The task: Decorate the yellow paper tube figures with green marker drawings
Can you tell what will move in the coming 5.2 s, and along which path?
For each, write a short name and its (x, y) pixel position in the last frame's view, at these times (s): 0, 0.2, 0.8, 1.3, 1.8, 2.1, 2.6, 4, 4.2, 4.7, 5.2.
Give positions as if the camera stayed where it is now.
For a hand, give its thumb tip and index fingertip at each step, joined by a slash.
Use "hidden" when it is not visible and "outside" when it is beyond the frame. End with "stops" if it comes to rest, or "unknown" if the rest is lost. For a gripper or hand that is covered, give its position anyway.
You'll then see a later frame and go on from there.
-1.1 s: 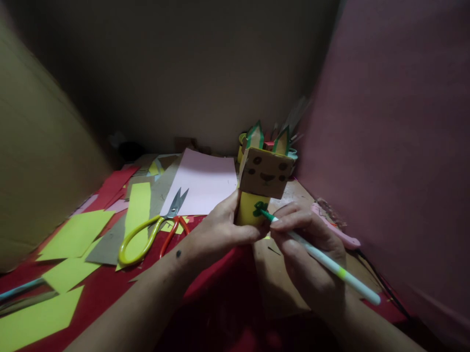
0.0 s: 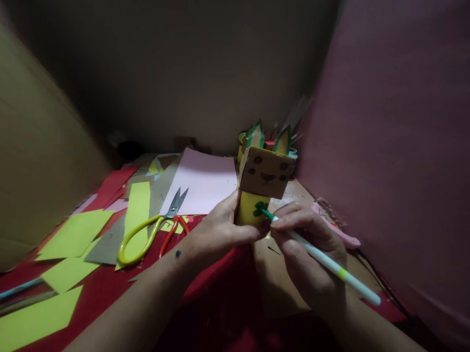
yellow tube figure with cardboard head and green-edged ears: (264, 185) (263, 185) (264, 185) (265, 186) (263, 186) (263, 186) (262, 185) (229, 177) (225, 182) (227, 192) (227, 192)
white marker with green tip: (321, 256) (323, 254) (322, 254) (319, 255) (319, 255) (323, 253) (324, 255) (297, 234) (296, 243) (296, 249) (293, 249)
left hand: (271, 235)/(268, 204) (273, 234)/(269, 203) (273, 235)/(270, 203) (271, 235)/(268, 203) (269, 234)/(267, 204) (270, 235)/(268, 206) (268, 236)/(266, 206) (242, 220)/(245, 192) (240, 227)/(239, 200) (240, 236)/(239, 207) (240, 237)/(239, 207)
right hand: (276, 229)/(277, 233) (279, 229)/(281, 231) (278, 228)/(280, 229) (276, 230)/(275, 232) (275, 230)/(274, 232) (277, 225)/(278, 231) (276, 228)/(279, 234) (249, 217)/(256, 219) (246, 221)/(251, 218) (245, 227)/(250, 227) (243, 228)/(247, 227)

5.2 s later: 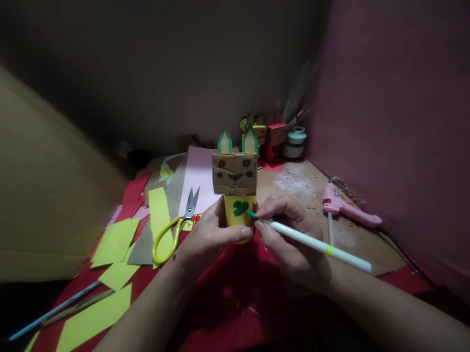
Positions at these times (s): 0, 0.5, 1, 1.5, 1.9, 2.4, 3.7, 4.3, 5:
white marker with green tip: (309, 241) (308, 242) (325, 246) (312, 240) (310, 240) (310, 240) (313, 243) (303, 252) (309, 254)
left hand: (255, 232)/(250, 202) (255, 231)/(250, 201) (255, 229)/(247, 202) (253, 231)/(249, 203) (253, 233)/(250, 202) (254, 231)/(249, 201) (244, 225)/(243, 197) (250, 232)/(251, 208) (263, 226)/(252, 202)
right hand: (257, 224)/(261, 224) (257, 224)/(261, 226) (265, 226)/(270, 227) (260, 225)/(264, 226) (257, 225)/(261, 224) (257, 225)/(261, 225) (269, 211)/(269, 204) (263, 223)/(264, 211) (270, 225)/(270, 213)

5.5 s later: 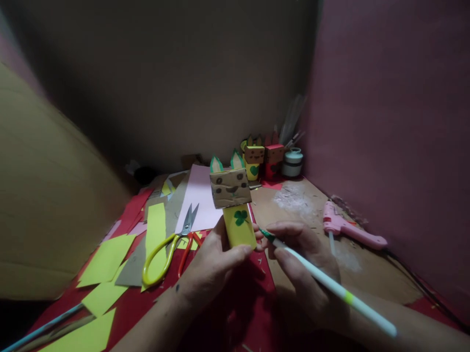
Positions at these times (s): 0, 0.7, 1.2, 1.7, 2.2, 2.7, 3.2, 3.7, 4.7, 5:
yellow tube figure with cardboard head and green-edged ears: (234, 204) (238, 206) (240, 209) (240, 207) (241, 207) (242, 207) (243, 206) stops
white marker with green tip: (327, 281) (325, 282) (328, 284) (330, 284) (328, 280) (327, 281) (332, 282) (334, 281) (330, 290) (327, 295)
left hand: (261, 244)/(253, 221) (265, 251)/(261, 229) (266, 253)/(260, 226) (266, 251)/(257, 227) (266, 253)/(257, 232) (266, 254)/(257, 233) (269, 256)/(262, 237) (272, 256)/(264, 236) (272, 259)/(266, 239) (268, 260)/(271, 237)
right hand: (273, 250)/(268, 233) (272, 256)/(271, 239) (272, 255)/(274, 245) (271, 255)/(272, 249) (271, 256)/(271, 253) (270, 258)/(273, 254) (270, 256)/(276, 254) (271, 254)/(277, 252) (265, 258)/(271, 260) (263, 266)/(270, 267)

